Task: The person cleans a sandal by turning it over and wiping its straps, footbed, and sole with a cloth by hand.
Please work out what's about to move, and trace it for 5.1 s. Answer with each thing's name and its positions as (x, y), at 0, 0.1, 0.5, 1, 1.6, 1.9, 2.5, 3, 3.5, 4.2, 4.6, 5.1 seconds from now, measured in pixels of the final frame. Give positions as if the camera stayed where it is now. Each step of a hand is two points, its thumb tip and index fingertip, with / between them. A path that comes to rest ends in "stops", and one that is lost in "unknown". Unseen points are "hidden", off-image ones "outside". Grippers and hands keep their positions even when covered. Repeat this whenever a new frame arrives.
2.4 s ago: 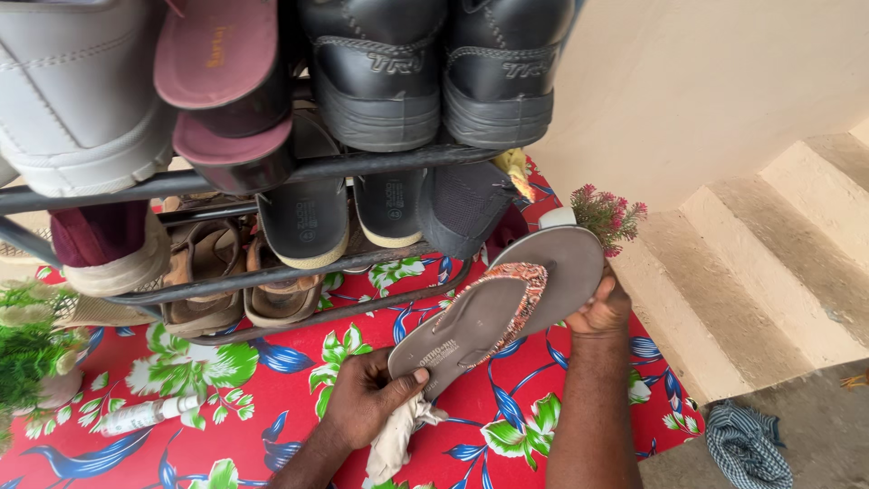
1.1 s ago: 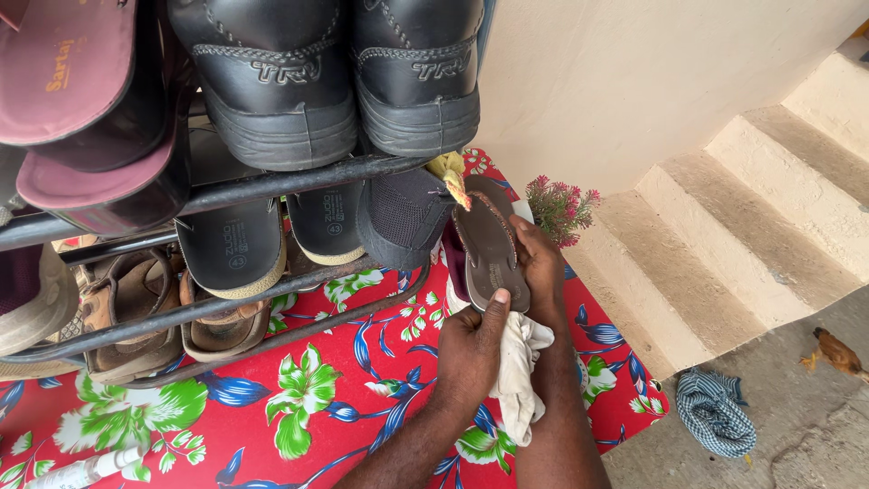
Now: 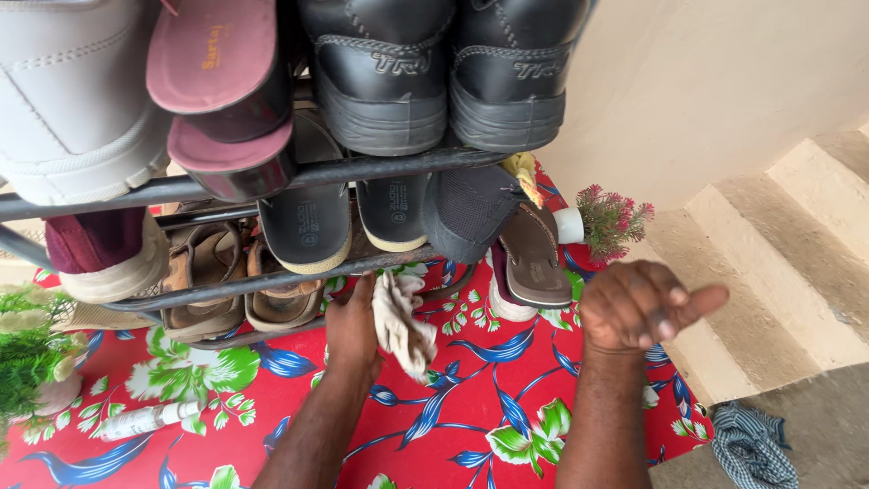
brown flip-flop with glittery strap: hidden hidden hidden (380, 295) (390, 325) (390, 333) (401, 367) (398, 363) (395, 356) (396, 363) (412, 368) (409, 382)
white cloth: (403, 323) (403, 309) (405, 290) (406, 382) (363, 467) (323, 411) (397, 361) (450, 397) (425, 383) (411, 420) (389, 360) (337, 332)
left hand: (365, 271)/(384, 283) (366, 264)/(379, 268) (358, 254)/(370, 263) (368, 327)/(379, 336) (401, 396)/(395, 395) (337, 362)/(335, 383) (407, 395)/(379, 347) (433, 425)/(449, 387) (416, 423)/(424, 392) (386, 456)/(402, 434) (388, 389)/(388, 359) (331, 343)/(311, 325)
right hand: (722, 288)/(673, 297) (721, 304)/(670, 310) (525, 388)/(476, 425) (436, 290)/(417, 323) (393, 309)/(387, 295) (404, 335)/(389, 315) (408, 322)/(390, 330) (402, 331)/(390, 332) (401, 328)/(405, 336) (406, 333)/(400, 328) (407, 325)/(389, 325) (398, 347)/(381, 341)

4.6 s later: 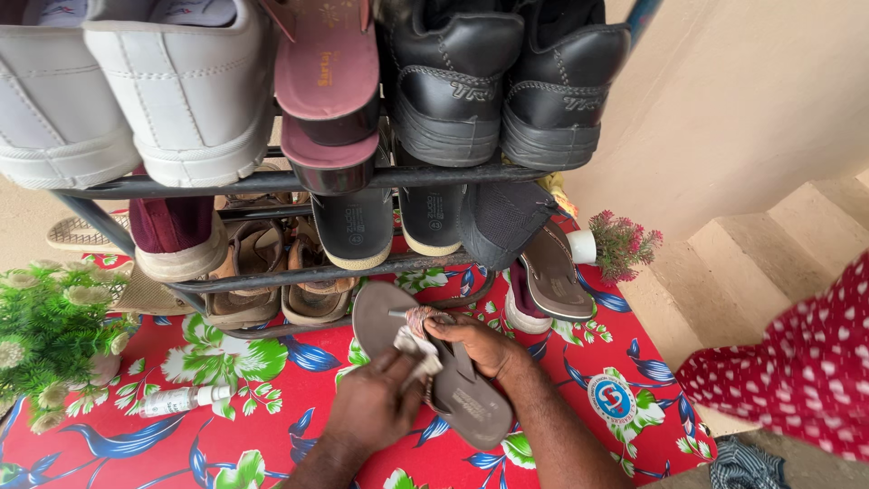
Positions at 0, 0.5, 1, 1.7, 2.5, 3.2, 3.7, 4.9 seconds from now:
brown flip-flop with glittery strap: (434, 364) (431, 377) (432, 398) (443, 371) (441, 371) (440, 398) (434, 381) (425, 366)
white cloth: (418, 352) (371, 322) (371, 317) (392, 338) (399, 350) (363, 323) (355, 318) (356, 330)
left hand: (416, 378)/(417, 351) (365, 332)/(348, 314) (374, 349)/(368, 321) (395, 363)/(393, 333) (395, 381)/(398, 356) (367, 338)/(357, 317) stops
right hand: (432, 323)/(414, 322) (422, 343)/(406, 336) (416, 363)/(398, 345) (440, 342)/(420, 320) (436, 340)/(417, 319) (437, 375)/(417, 361) (434, 352)/(411, 319) (413, 334)/(409, 336)

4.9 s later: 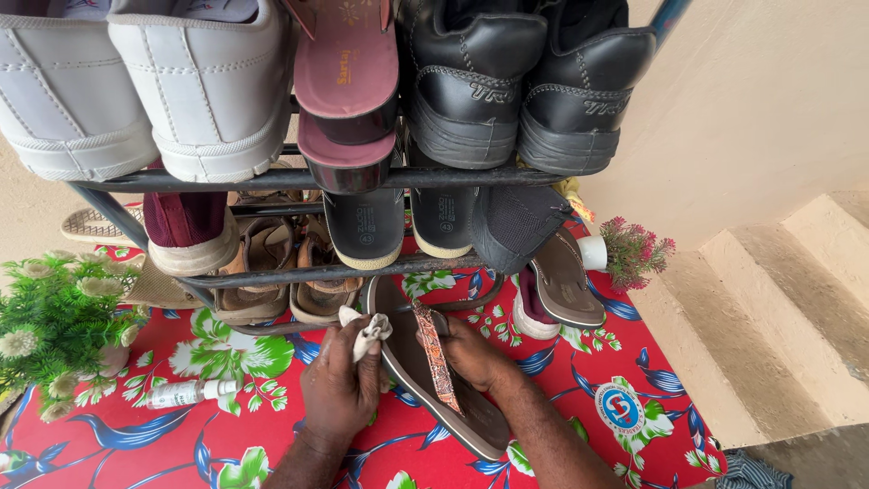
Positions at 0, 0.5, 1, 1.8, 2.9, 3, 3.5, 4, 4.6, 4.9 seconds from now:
brown flip-flop with glittery strap: (432, 369) (443, 354) (436, 360) (437, 388) (427, 359) (426, 354) (431, 366) (425, 353) (426, 359) (439, 358)
white cloth: (365, 331) (460, 399) (473, 411) (344, 330) (322, 328) (323, 327) (357, 324) (473, 397) (490, 408) (435, 358)
left hand: (374, 340)/(367, 319) (442, 441)/(461, 394) (456, 440)/(482, 417) (342, 319)/(332, 311) (330, 323)/(316, 317) (331, 330)/(317, 320) (363, 337)/(335, 315) (477, 426)/(462, 377) (464, 443)/(491, 410) (430, 387)/(420, 347)
right hand: (421, 336)/(416, 338) (438, 304)/(437, 294) (431, 323)/(428, 305) (413, 366)/(404, 380) (448, 339)/(413, 328) (452, 325)/(416, 323) (430, 322)/(414, 324) (439, 313)/(418, 328) (430, 317)/(411, 352) (436, 313)/(417, 342)

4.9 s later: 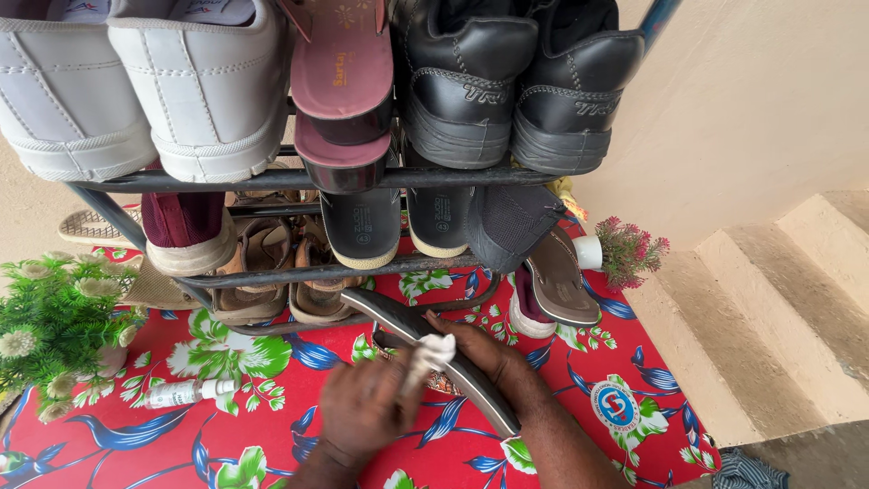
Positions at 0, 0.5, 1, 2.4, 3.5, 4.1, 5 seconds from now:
brown flip-flop with glittery strap: (437, 357) (425, 345) (438, 367) (428, 409) (430, 392) (426, 404) (448, 394)
white cloth: (432, 356) (468, 401) (373, 338) (387, 320) (388, 340) (380, 331) (383, 331)
left hand: (427, 385)/(417, 345) (447, 441)/(464, 392) (378, 344)/(356, 318) (382, 338)/(374, 311) (391, 356)/(392, 324) (383, 350)/(380, 324) (391, 353)/(382, 321)
right hand: (434, 313)/(415, 341) (442, 305)/(415, 326) (424, 342)/(411, 373) (417, 361)/(411, 360) (421, 339)/(410, 320) (417, 332)/(411, 342) (434, 320)/(416, 312)

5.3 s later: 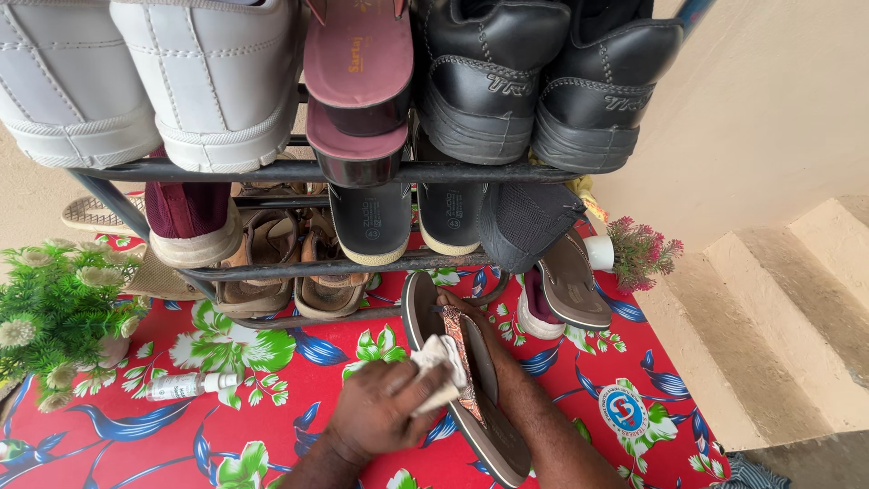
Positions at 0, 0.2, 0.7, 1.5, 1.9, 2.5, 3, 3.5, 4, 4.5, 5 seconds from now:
brown flip-flop with glittery strap: (462, 376) (455, 384) (444, 403) (426, 375) (442, 382) (437, 358) (435, 354) (435, 357) (445, 359) stops
white cloth: (439, 369) (408, 353) (368, 333) (333, 320) (341, 325) (349, 326) (458, 388) (502, 452) (423, 361) (448, 380) (411, 351)
left hand: (434, 414)/(449, 371) (413, 383)/(413, 340) (369, 335)/(367, 315) (351, 319)/(357, 326) (366, 313)/(345, 335) (343, 323)/(330, 315) (444, 414)/(437, 367) (473, 481)/(503, 451) (408, 388)/(407, 345) (464, 431)/(453, 384) (422, 376)/(408, 343)
right hand: (445, 298)/(430, 303) (434, 300)/(418, 312) (415, 330)/(396, 330) (442, 288)/(410, 325) (452, 348)/(419, 339) (452, 318)/(430, 315) (448, 305)/(426, 314) (439, 305)/(420, 332) (438, 312)/(420, 337) (434, 311)/(411, 324) (436, 314)/(417, 324)

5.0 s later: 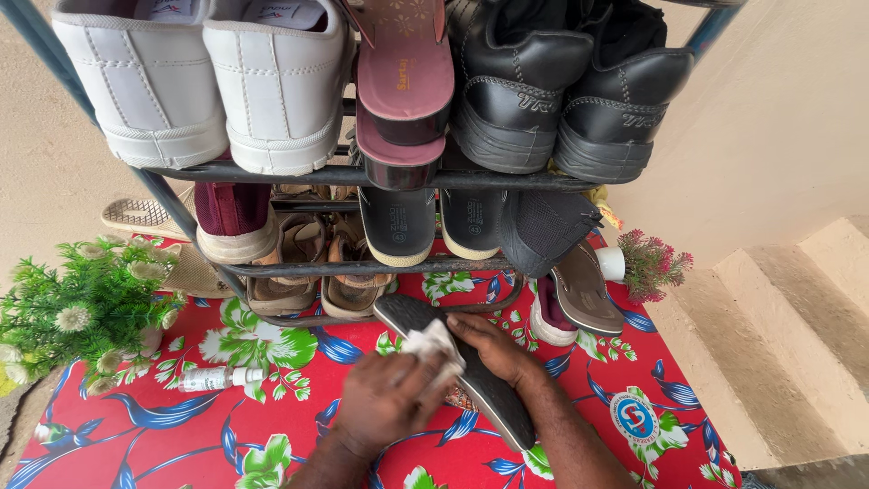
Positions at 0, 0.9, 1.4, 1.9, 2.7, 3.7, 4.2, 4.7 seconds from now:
white cloth: (433, 349) (443, 350) (448, 346) (444, 324) (467, 282) (507, 380) (493, 388) (471, 371)
left hand: (443, 374)/(431, 342) (456, 374)/(446, 342) (457, 372)/(449, 342) (449, 342)/(442, 316) (466, 289)/(455, 283) (491, 407)/(501, 374) (484, 421)/(499, 396) (461, 396)/(468, 372)
right hand: (454, 317)/(435, 328) (472, 299)/(468, 326) (463, 304)/(460, 329) (468, 320)/(442, 306) (466, 339)/(447, 313) (465, 326)/(467, 311) (476, 313)/(455, 308) (479, 314)/(456, 314)

